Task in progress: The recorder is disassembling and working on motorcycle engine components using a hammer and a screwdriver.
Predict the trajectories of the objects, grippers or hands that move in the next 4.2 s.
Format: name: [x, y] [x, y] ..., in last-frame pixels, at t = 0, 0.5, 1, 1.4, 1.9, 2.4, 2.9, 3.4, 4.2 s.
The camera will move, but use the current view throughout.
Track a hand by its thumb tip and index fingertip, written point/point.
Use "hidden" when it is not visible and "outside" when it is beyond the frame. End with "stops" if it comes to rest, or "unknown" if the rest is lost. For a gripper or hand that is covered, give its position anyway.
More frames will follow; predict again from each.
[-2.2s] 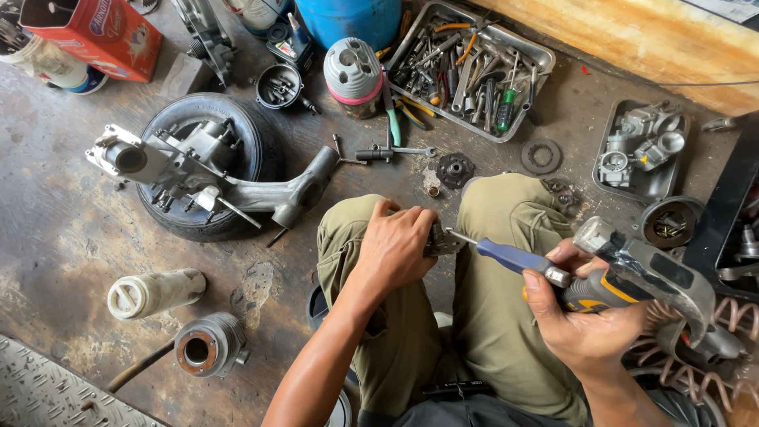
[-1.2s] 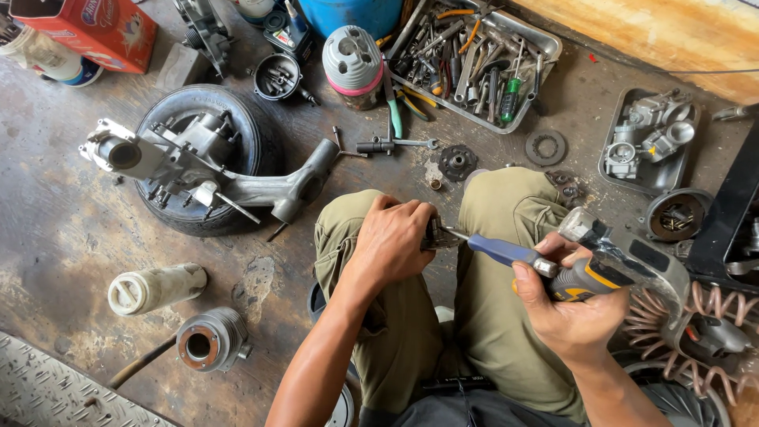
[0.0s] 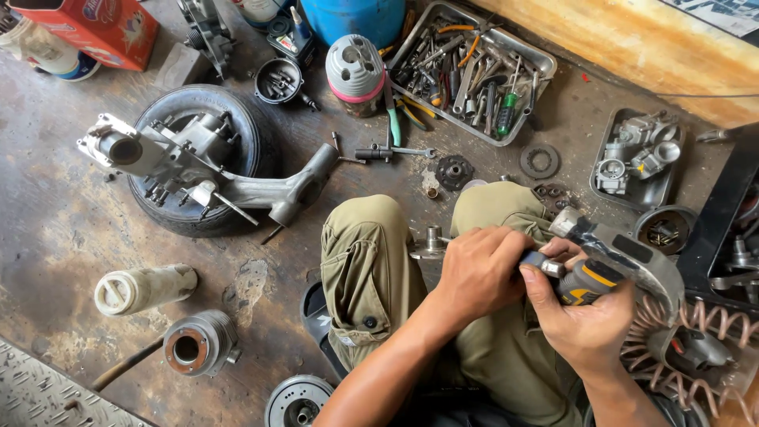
claw hammer with grey and yellow grip: [600, 273] [634, 306] [601, 293] [708, 329] [722, 318] [643, 268] [611, 241] [609, 238] [625, 254]
blue-handled screwdriver: [525, 257] [506, 258] [497, 260] [571, 303] [571, 278] [528, 257] [514, 239] [511, 232] [522, 236]
round metal plate with hub: [432, 247] [432, 247] [432, 247] [432, 247] [432, 247] [447, 251] [444, 228] [445, 222] [438, 223]
left hand: [534, 257]/[525, 246] [531, 231]/[510, 254] [522, 249]/[511, 246] [597, 267]/[565, 289] [487, 289]/[470, 204] [437, 264]/[434, 224] [436, 240]/[437, 204] [442, 239]/[438, 203] [518, 289]/[497, 295]
right hand: [527, 277]/[566, 272] [605, 312]/[613, 299] [618, 311]/[622, 306] [595, 346]/[650, 319] [600, 307]/[664, 303] [549, 281]/[595, 268] [527, 245]/[569, 249] [524, 239]/[569, 244] [540, 257]/[580, 250]

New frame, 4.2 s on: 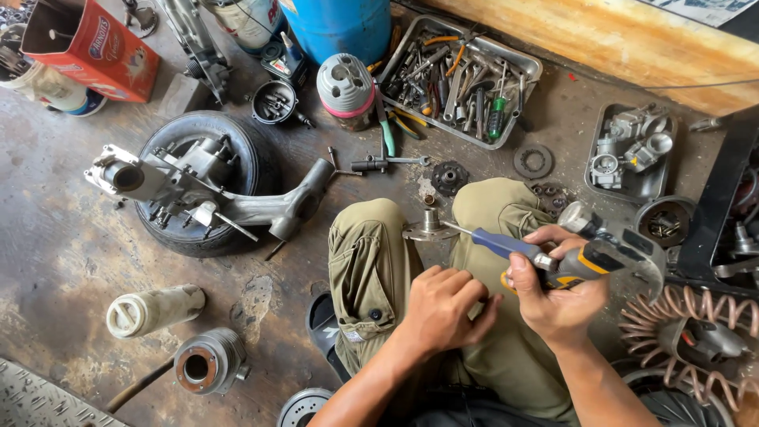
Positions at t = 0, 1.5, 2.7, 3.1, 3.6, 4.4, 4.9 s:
claw hammer with grey and yellow grip: [594, 259] [556, 255] [563, 260] [558, 261] [566, 261] [602, 298] [630, 302]
left hand: [498, 294]/[477, 301] [512, 240]/[505, 232] [516, 231]/[499, 241] [512, 231]/[494, 242] [517, 234]/[502, 243] [508, 223]/[494, 240] [523, 228]/[505, 245]
right hand: [516, 263]/[553, 256] [490, 258]/[520, 251] [506, 266]/[537, 253] [502, 268]/[532, 253] [507, 268]/[538, 254] [584, 317]/[589, 295] [601, 313]/[601, 295]

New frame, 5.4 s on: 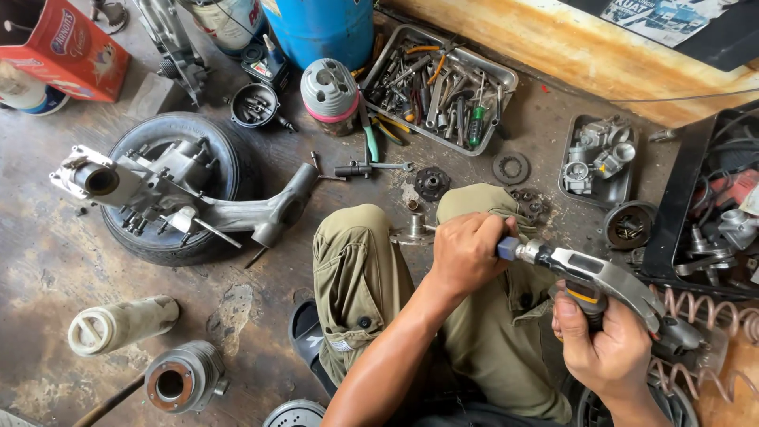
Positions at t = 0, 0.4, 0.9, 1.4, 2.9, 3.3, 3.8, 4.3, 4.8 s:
claw hammer with grey and yellow grip: [585, 288] [586, 289] [583, 288] [588, 290] [631, 290] [615, 286] [622, 286] [597, 275] [585, 284]
blue-handled screwdriver: [489, 244] [490, 245] [488, 244] [486, 243] [511, 251] [500, 251] [502, 249] [488, 250] [481, 254]
left hand: [511, 220]/[494, 238] [514, 220]/[495, 238] [513, 220]/[493, 238] [508, 218]/[492, 235] [408, 274]/[402, 200] [393, 255]/[409, 219] [387, 254]/[403, 221] [397, 254]/[399, 224] [398, 254]/[397, 221]
right hand: [563, 301]/[567, 288] [563, 300]/[566, 288] [561, 299]/[566, 289] [567, 304]/[572, 291] [543, 284]/[592, 281] [530, 283]/[576, 276] [533, 280]/[582, 272] [512, 277]/[557, 262] [508, 280]/[549, 270]

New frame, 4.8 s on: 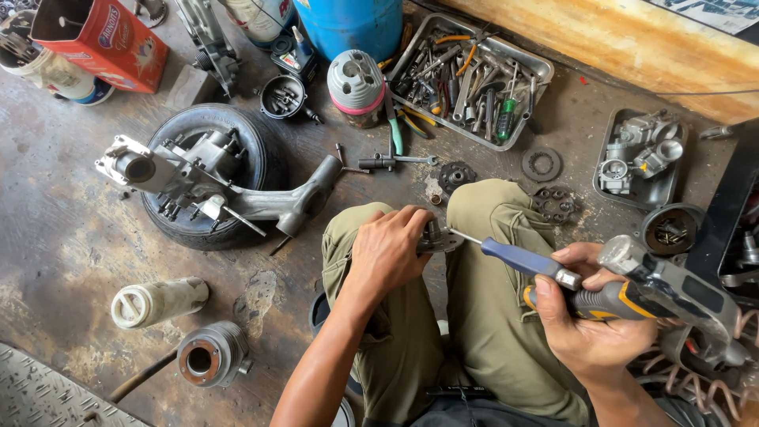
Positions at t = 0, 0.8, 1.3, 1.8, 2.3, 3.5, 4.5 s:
claw hammer with grey and yellow grip: [633, 301] [592, 283] [593, 283] [580, 278] [579, 279] [578, 275] [591, 288]
blue-handled screwdriver: [516, 257] [492, 249] [493, 248] [487, 251] [486, 250] [486, 248] [467, 257]
round metal plate with hub: [435, 238] [435, 240] [435, 239] [434, 241] [435, 241] [437, 241] [413, 254]
left hand: [425, 248]/[427, 215] [427, 249]/[426, 217] [429, 254]/[425, 220] [431, 254]/[426, 224] [432, 253]/[426, 225] [437, 257]/[433, 217] [486, 228]/[473, 249]
right hand: [543, 288]/[592, 282] [512, 277]/[551, 268] [513, 276]/[553, 268] [507, 276]/[543, 268] [506, 275]/[541, 266] [505, 276]/[538, 268] [557, 287]/[554, 285]

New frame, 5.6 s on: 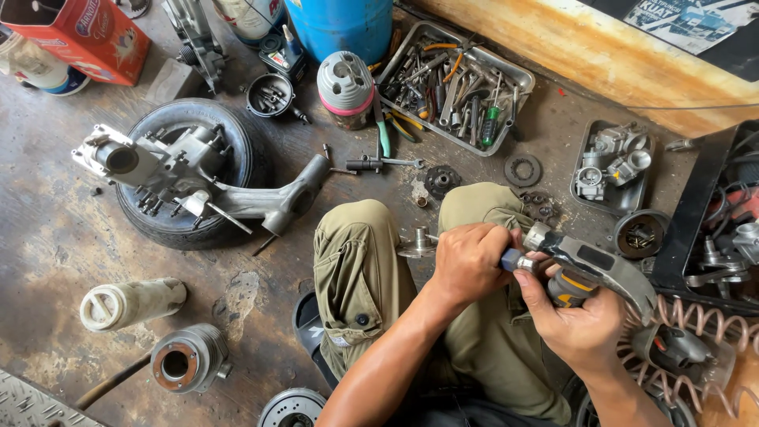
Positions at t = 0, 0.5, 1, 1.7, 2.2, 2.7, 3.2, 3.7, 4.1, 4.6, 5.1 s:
claw hammer with grey and yellow grip: [579, 278] [605, 283] [735, 316] [648, 296] [652, 285] [660, 285] [618, 278] [594, 279] [707, 297] [702, 296] [690, 298]
blue-handled screwdriver: [499, 256] [488, 250] [517, 263] [525, 263] [527, 257] [530, 254] [510, 249] [500, 249] [552, 243] [544, 250] [537, 254]
round metal plate with hub: [420, 246] [420, 246] [420, 246] [431, 250] [437, 252] [437, 249] [434, 246] [435, 245] [431, 239] [434, 249] [440, 246]
left hand: [519, 234]/[502, 247] [505, 222]/[491, 243] [536, 231]/[518, 251] [507, 283]/[490, 213] [421, 264]/[426, 230] [423, 264]/[424, 229] [422, 259]/[422, 229] [426, 258]/[423, 227] [408, 259]/[430, 214] [412, 264]/[433, 226] [424, 259]/[443, 217]
right hand: [520, 278]/[548, 272] [592, 303]/[613, 282] [718, 323]/[691, 314] [556, 289]/[604, 285] [559, 280]/[609, 275] [564, 276]/[615, 271] [538, 273]/[584, 266] [523, 268]/[561, 263] [598, 267]/[656, 275] [591, 274]/[652, 279] [584, 274]/[643, 278]

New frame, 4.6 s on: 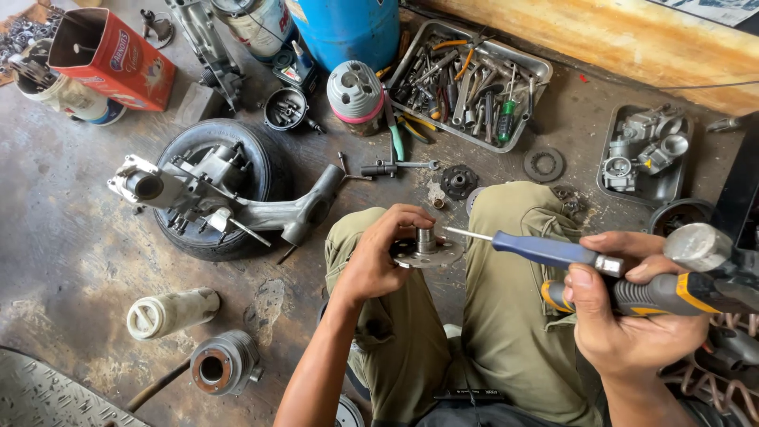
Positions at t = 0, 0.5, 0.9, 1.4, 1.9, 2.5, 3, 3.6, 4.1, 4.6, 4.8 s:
claw hammer with grey and yellow grip: [691, 293] [680, 295] [667, 289] [615, 288] [583, 288] [580, 287] [573, 289] [563, 283] [546, 295] [545, 298] [553, 304]
blue-handled screwdriver: [534, 248] [527, 253] [525, 253] [509, 255] [496, 253] [495, 253] [493, 252] [488, 251] [479, 257] stops
round metal plate with hub: [426, 249] [432, 247] [435, 251] [440, 249] [442, 250] [445, 251] [444, 251] [442, 252] stops
left hand: [408, 264]/[426, 227] [420, 259]/[436, 218] [434, 265]/[448, 221] [438, 263]/[444, 223] [438, 261]/[443, 226] [438, 257]/[448, 236] [439, 258]/[448, 235] [437, 260]/[439, 227] stops
right hand: [581, 271]/[640, 276] [574, 272]/[632, 275] [567, 271]/[619, 275] [535, 278]/[578, 273] [515, 273]/[542, 274] [514, 271]/[541, 270] [510, 268]/[537, 263] [506, 268]/[537, 256] [497, 279]/[528, 270] [497, 285]/[532, 276] [498, 284]/[534, 276]

